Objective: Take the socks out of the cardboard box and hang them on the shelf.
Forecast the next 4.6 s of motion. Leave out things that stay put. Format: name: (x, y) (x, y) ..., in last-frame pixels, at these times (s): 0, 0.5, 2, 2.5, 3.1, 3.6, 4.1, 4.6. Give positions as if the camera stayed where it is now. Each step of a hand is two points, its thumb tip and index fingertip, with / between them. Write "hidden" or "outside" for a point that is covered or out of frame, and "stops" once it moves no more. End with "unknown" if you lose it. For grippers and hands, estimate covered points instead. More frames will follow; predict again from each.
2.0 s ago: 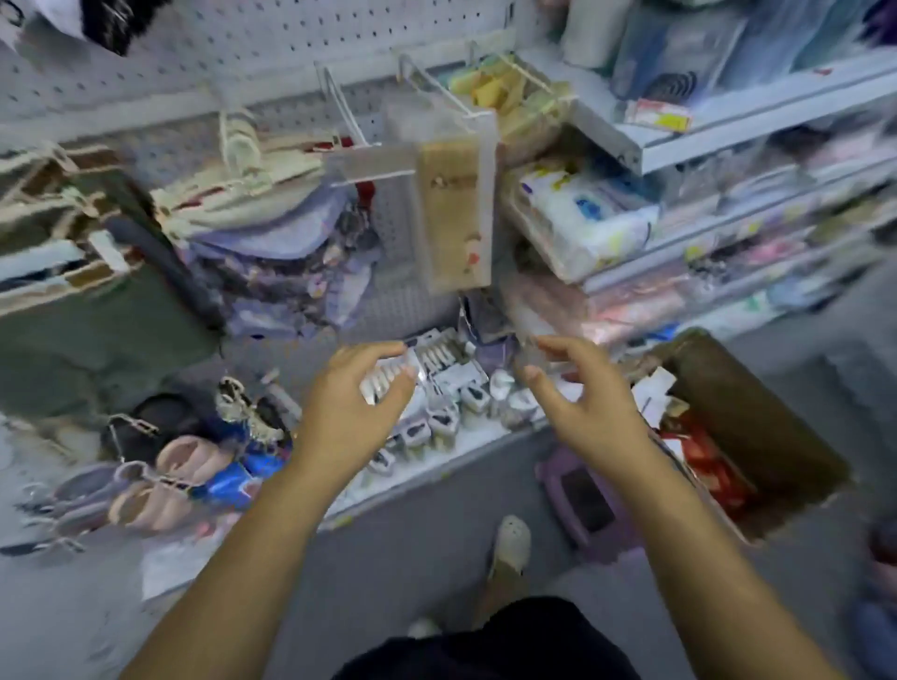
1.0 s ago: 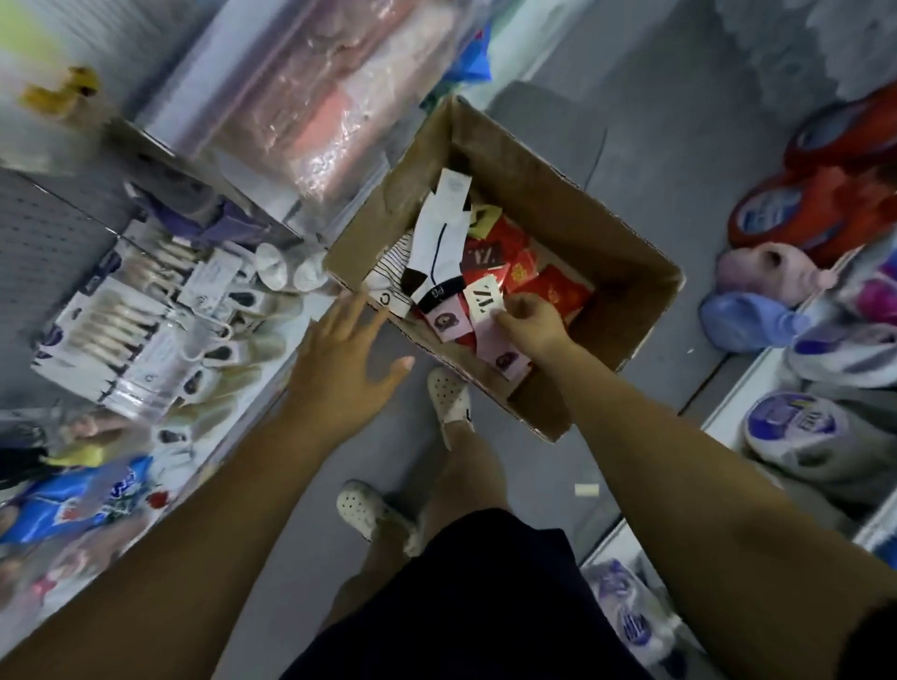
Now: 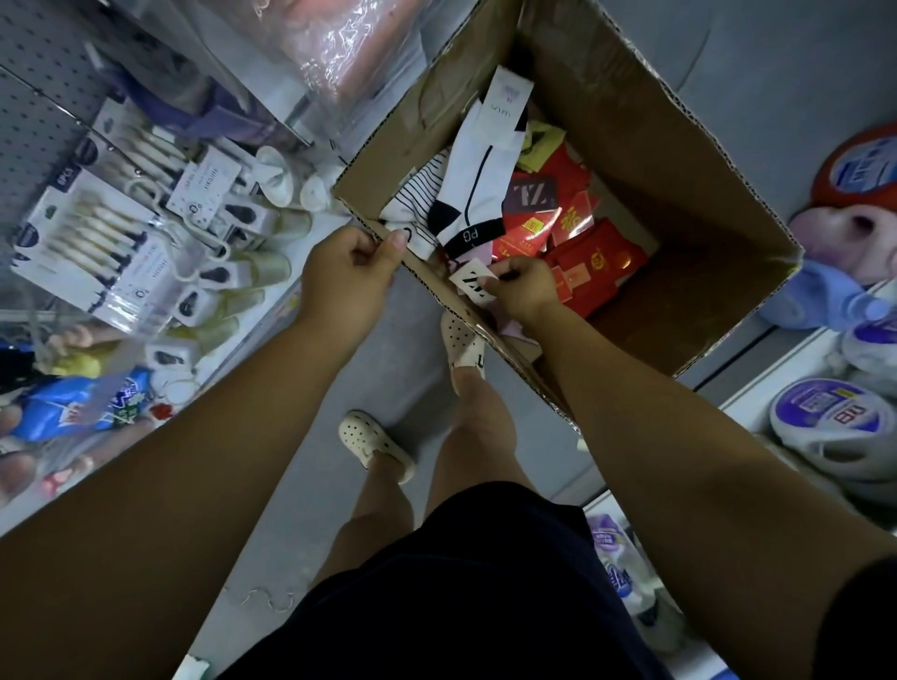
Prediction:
pink bear socks with white label: (488, 297) (532, 296) hidden hidden hidden hidden hidden hidden
pink bear socks with white label: (479, 275) (480, 286) outside hidden hidden hidden hidden hidden
left hand: (399, 231)/(380, 268) (438, 248)/(462, 310) unknown
right hand: (487, 284)/(491, 281) (539, 275)/(540, 269) unknown

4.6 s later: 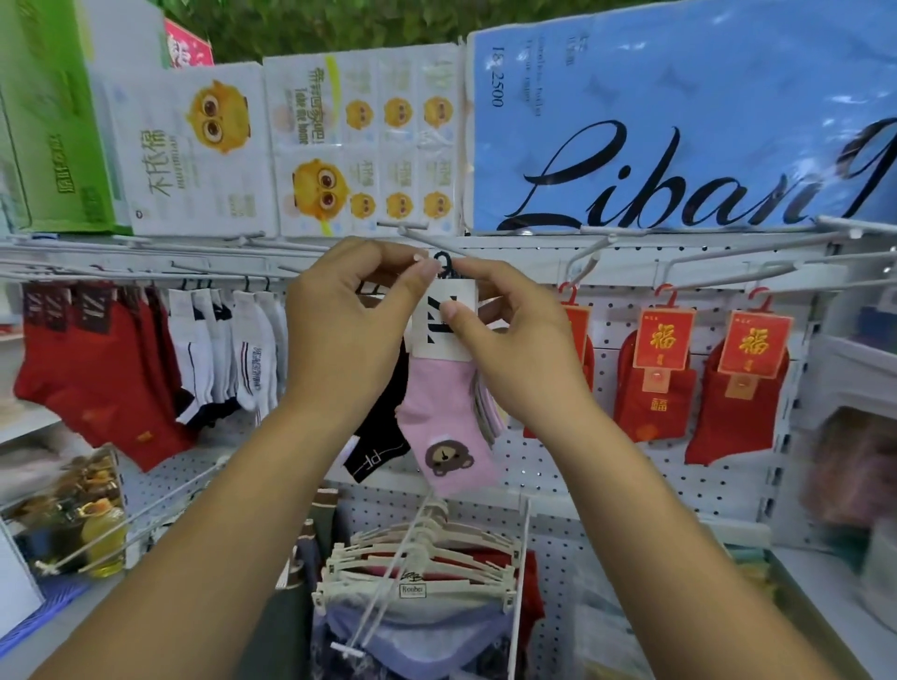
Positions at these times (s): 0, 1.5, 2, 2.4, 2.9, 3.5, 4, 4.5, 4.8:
pink bear socks with white label: (444, 391) (434, 369) stops
left hand: (425, 259)/(423, 259) outside unknown

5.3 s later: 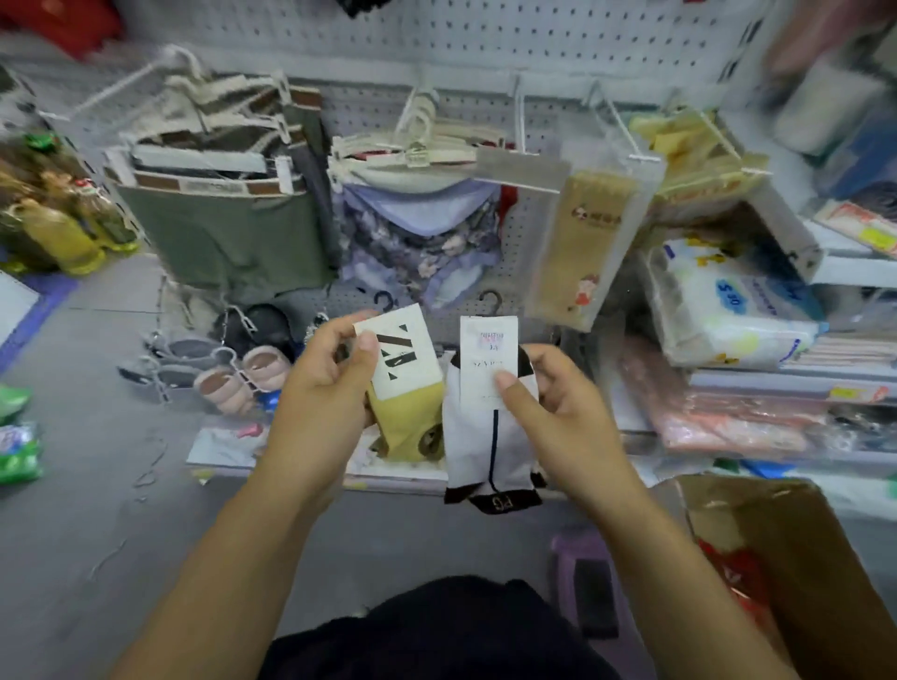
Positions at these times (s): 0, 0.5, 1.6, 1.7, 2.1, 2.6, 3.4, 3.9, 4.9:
yellow bear socks: (406, 393) (276, 381) outside outside outside outside stops
white socks with black line and PG cuff: (491, 414) (315, 329) outside outside outside outside outside outside outside
left hand: (365, 334)/(385, 324) (221, 276)/(278, 280) outside outside outside outside outside outside outside
right hand: (503, 371)/(497, 358) (313, 287)/(338, 272) outside outside outside outside outside outside outside

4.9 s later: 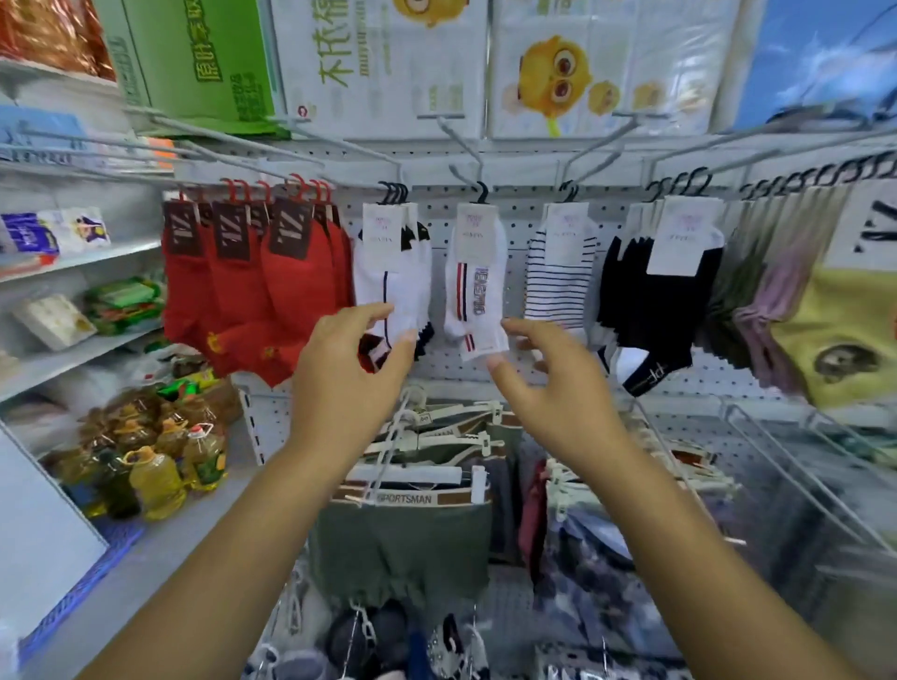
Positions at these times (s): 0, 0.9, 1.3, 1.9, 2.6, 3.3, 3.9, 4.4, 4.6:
left hand: (409, 333)/(394, 306) outside outside outside outside outside outside outside unknown
right hand: (492, 354)/(501, 319) outside unknown

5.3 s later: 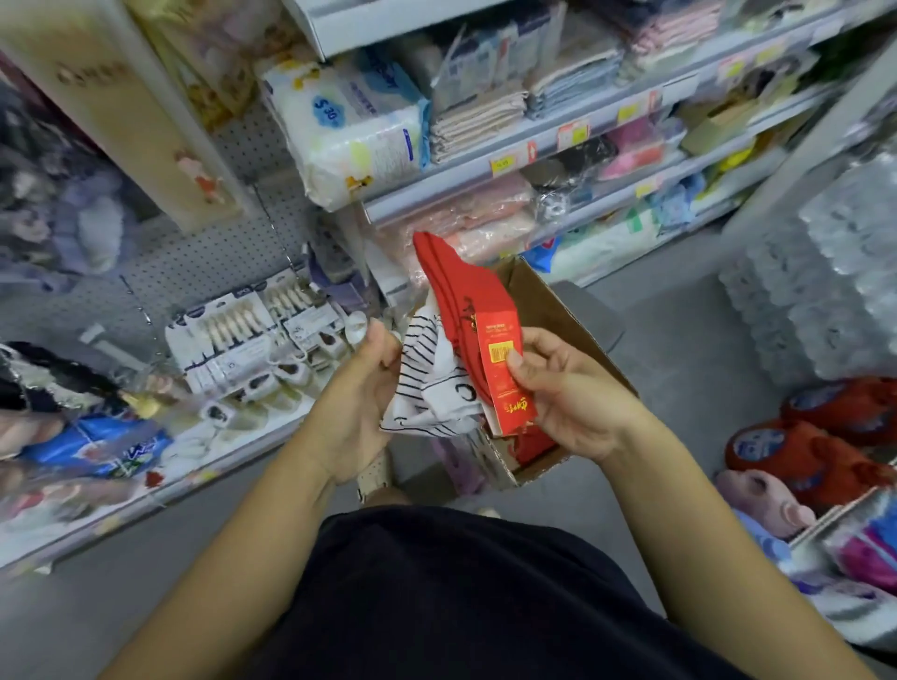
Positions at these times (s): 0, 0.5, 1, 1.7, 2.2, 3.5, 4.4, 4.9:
red socks with red and gold label: (481, 329) (462, 266) (236, 99) outside outside outside outside outside
white socks with thin black stripes: (432, 376) (336, 272) (166, 191) outside outside outside outside outside
left hand: (393, 316)/(426, 359) (307, 241)/(319, 219) (42, 108)/(71, 82) outside outside outside unknown
right hand: (507, 363)/(488, 341) (494, 290)/(481, 266) (224, 80)/(258, 61) outside outside outside unknown

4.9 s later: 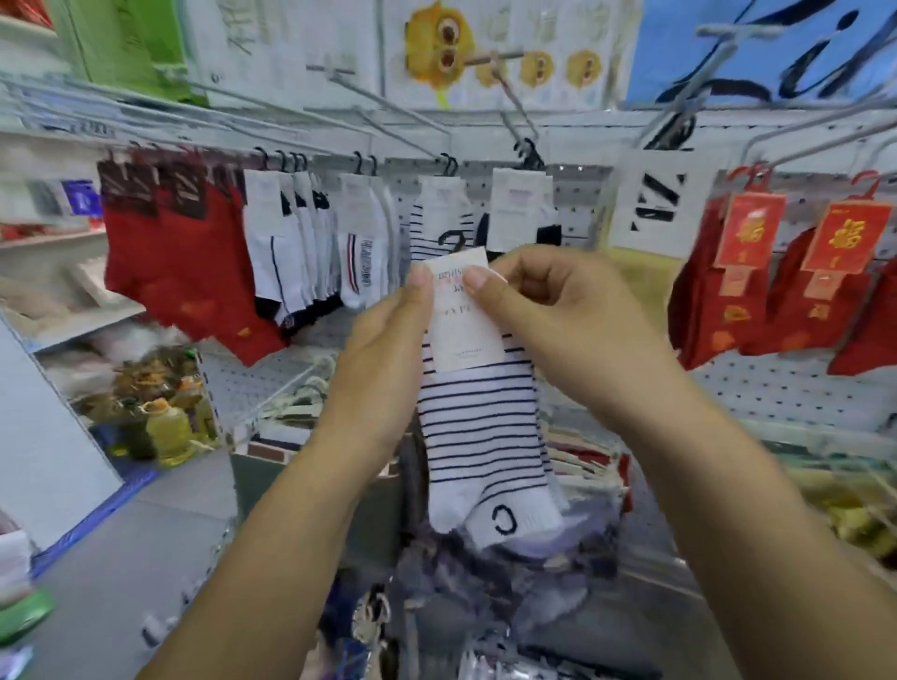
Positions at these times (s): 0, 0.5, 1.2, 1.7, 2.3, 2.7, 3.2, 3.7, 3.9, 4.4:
white socks with thin black stripes: (481, 400) (455, 301) (450, 268) (447, 270) (447, 270) hidden hidden hidden hidden hidden
left hand: (431, 266)/(478, 295) (346, 165)/(340, 165) (389, 128)/(389, 130) (369, 184)/(375, 169) (375, 500)/(397, 467) outside outside outside outside outside
right hand: (471, 267)/(476, 305) (436, 201)/(438, 222) (441, 186)/(451, 180) (430, 229)/(453, 195) (440, 581)/(491, 557) outside unknown

